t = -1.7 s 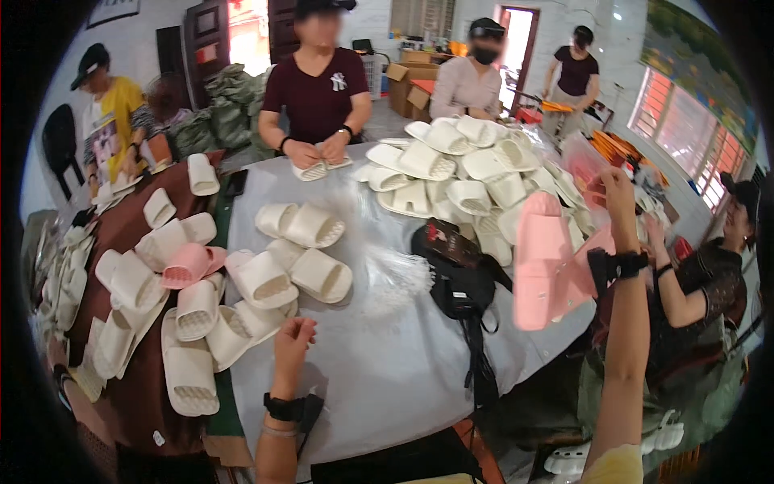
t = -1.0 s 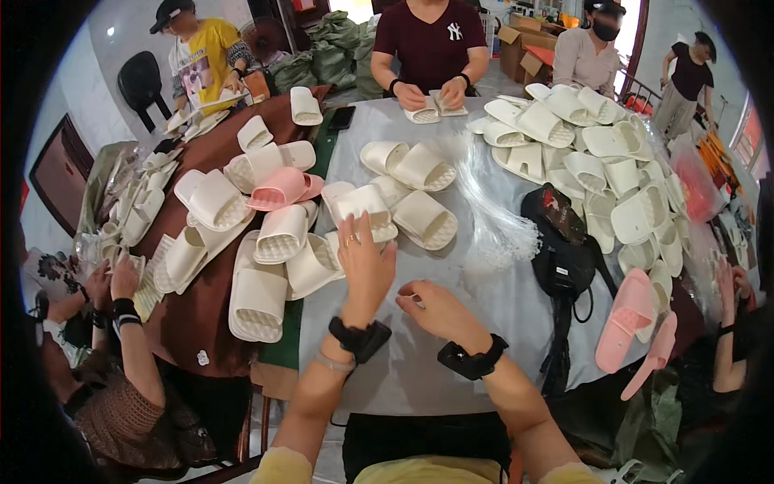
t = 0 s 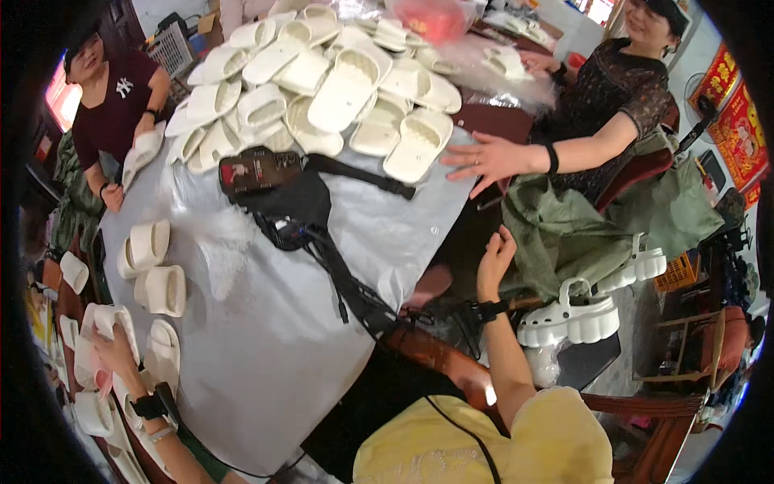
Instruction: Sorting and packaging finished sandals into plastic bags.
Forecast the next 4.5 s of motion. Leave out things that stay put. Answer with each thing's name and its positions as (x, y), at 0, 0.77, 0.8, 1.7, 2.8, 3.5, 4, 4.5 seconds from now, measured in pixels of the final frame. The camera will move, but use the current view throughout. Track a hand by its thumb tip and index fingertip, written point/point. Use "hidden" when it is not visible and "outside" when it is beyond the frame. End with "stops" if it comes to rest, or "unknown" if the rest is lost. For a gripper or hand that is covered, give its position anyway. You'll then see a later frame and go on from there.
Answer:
white slide sandal: (111, 335) (224, 402) (225, 400) (220, 395) (211, 390) (245, 373) (246, 334) (252, 330)
left hand: (111, 323)/(92, 320) (241, 408)/(189, 396) (249, 409)/(194, 393) (253, 402)/(209, 408) (235, 400)/(188, 391) (245, 413)/(196, 403) (278, 349)/(227, 325) (272, 349)/(238, 322)
right hand: (496, 237)/(500, 229) (465, 241)/(460, 233) (464, 229)/(459, 221) (510, 91)/(501, 88) (397, 146)/(388, 144) (402, 221)/(393, 221) unknown

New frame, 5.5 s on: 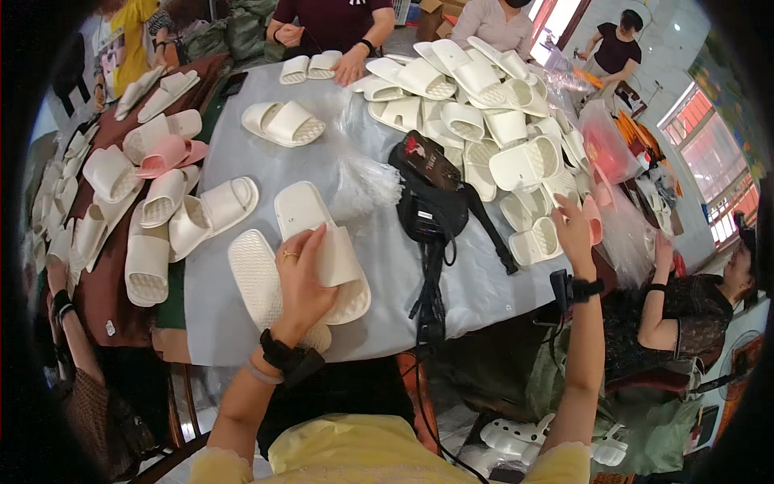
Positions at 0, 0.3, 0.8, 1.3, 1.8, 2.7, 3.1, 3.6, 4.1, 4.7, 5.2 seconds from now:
white slide sandal: (324, 254) (234, 260) (213, 344) (251, 323) (280, 318) (245, 274) (245, 274) (245, 274) (245, 274) (245, 274) (259, 291)
white slide sandal: (264, 286) (264, 286) (268, 304) (292, 268) (313, 269) (308, 280) stops
thin clear plastic tie: hidden hidden hidden hidden hidden (374, 184) (379, 189) (394, 240) hidden hidden hidden
left hand: (341, 276)/(330, 226) (274, 266)/(214, 224) (248, 350)/(206, 316) (299, 355)/(274, 304) (300, 299)/(316, 293) (317, 234)/(319, 218) (362, 198)/(382, 163) (373, 202)/(384, 179) (377, 200)/(387, 177) (263, 326)/(253, 288) (297, 350)/(270, 312)
right hand: (558, 210)/(560, 196) (407, 287)/(397, 253) (315, 357)/(292, 310) (349, 302)/(322, 269) (393, 356)/(386, 342) (388, 188)/(396, 184) (385, 190)/(391, 190) (399, 262)/(406, 263) (589, 391)/(575, 396) (529, 351)/(500, 349) (341, 343)/(345, 338)

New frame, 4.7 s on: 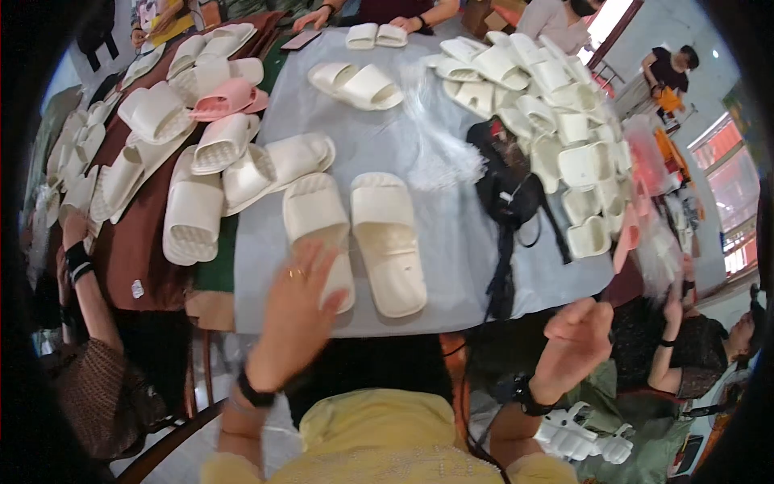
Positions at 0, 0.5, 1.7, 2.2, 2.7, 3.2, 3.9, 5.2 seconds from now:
white slide sandal: (318, 237) (320, 257) (332, 279) stops
white slide sandal: (388, 243) (383, 253) (393, 267) stops
thin clear plastic tie: hidden hidden (386, 407) (381, 371) (386, 374) (382, 371) (340, 243) (385, 220)
left hand: (337, 295)/(333, 253) (358, 322)/(334, 281) (369, 413)/(367, 413) (272, 369)/(269, 368) (266, 321)/(269, 344) (328, 324)/(334, 314) (335, 277)/(342, 278) (361, 203)/(364, 206)
right hand: (612, 322)/(585, 321) (409, 316)/(415, 311) (415, 411)/(408, 402) (526, 324)/(524, 333) (458, 338)/(446, 330) (430, 327)/(419, 310) (342, 210)/(344, 214) (416, 248)/(411, 249)

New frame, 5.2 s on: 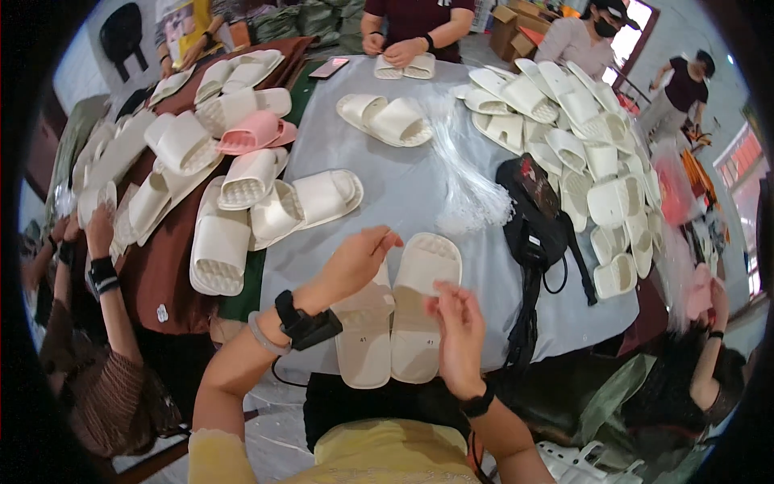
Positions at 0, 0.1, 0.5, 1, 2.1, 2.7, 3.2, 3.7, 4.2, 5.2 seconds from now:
thin clear plastic tie: (416, 261) (413, 276) hidden hidden hidden (395, 223) (390, 242) (404, 228) (399, 236) (398, 245)
left hand: (393, 243)/(396, 246) (413, 233)/(418, 233) (424, 269)/(415, 265) (426, 290)/(421, 279) (423, 286)/(424, 273) (394, 226)/(391, 215) (356, 209)/(365, 220) (384, 241)/(397, 232) (386, 233)/(392, 239) (391, 248)/(392, 243)
right hand: (445, 293)/(441, 292) (437, 316)/(427, 314) (419, 305)/(409, 302) (415, 303)/(415, 293) (412, 311)/(411, 292) (410, 231)/(409, 214) (416, 227)/(410, 232) (419, 226)/(413, 230) (419, 226)/(412, 228) (401, 249)/(395, 254)

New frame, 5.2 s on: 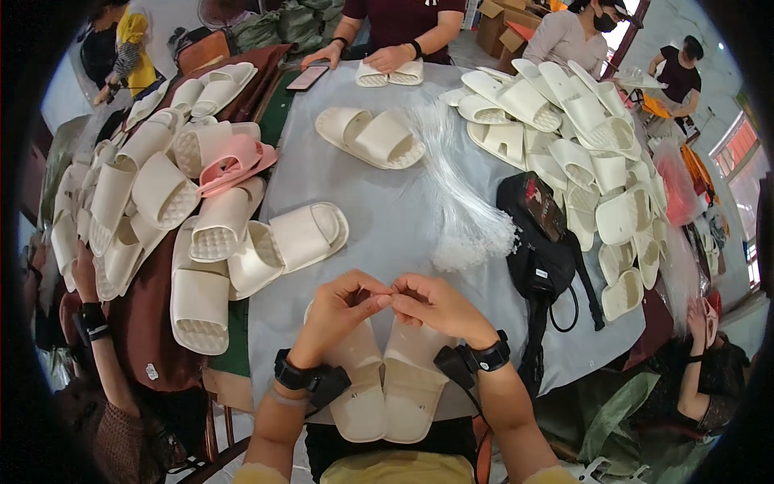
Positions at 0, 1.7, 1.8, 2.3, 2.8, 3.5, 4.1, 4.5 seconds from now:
smartphone in dark patterned case: (545, 207) (545, 207) (545, 207) (545, 207) (529, 200) (638, 244) (619, 234) (539, 207)
left hand: (384, 299)/(384, 291) (371, 279)/(383, 287) (380, 289)/(390, 293) (369, 278)/(373, 290) (376, 282)/(379, 295) stops
right hand: (395, 301)/(389, 303) (402, 284)/(399, 274) (395, 290)/(391, 280) (536, 223)/(535, 208) (534, 230)/(541, 182) (622, 278)/(671, 218) (589, 282)/(630, 203) (546, 237)/(544, 180)

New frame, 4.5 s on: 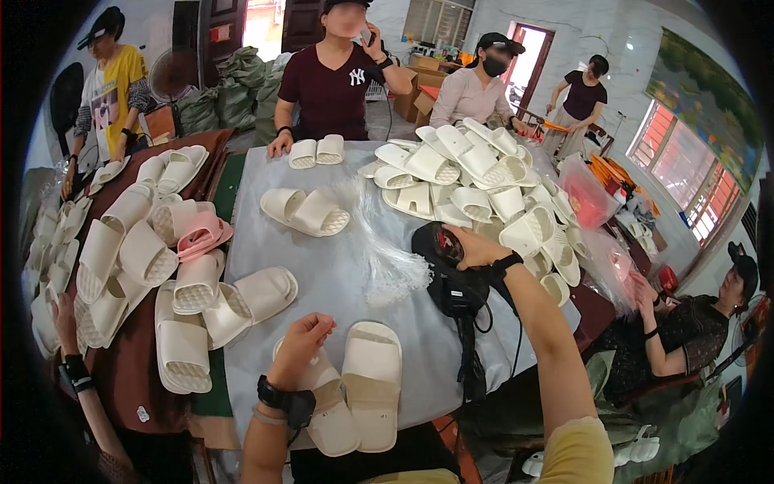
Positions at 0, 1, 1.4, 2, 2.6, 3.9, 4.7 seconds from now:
left hand: (328, 319)/(333, 328) (334, 314)/(341, 322) (338, 327)/(342, 329) (347, 334)/(350, 330) stops
right hand: (460, 267)/(450, 223) (358, 327)/(353, 308) (352, 327)/(350, 322) stops

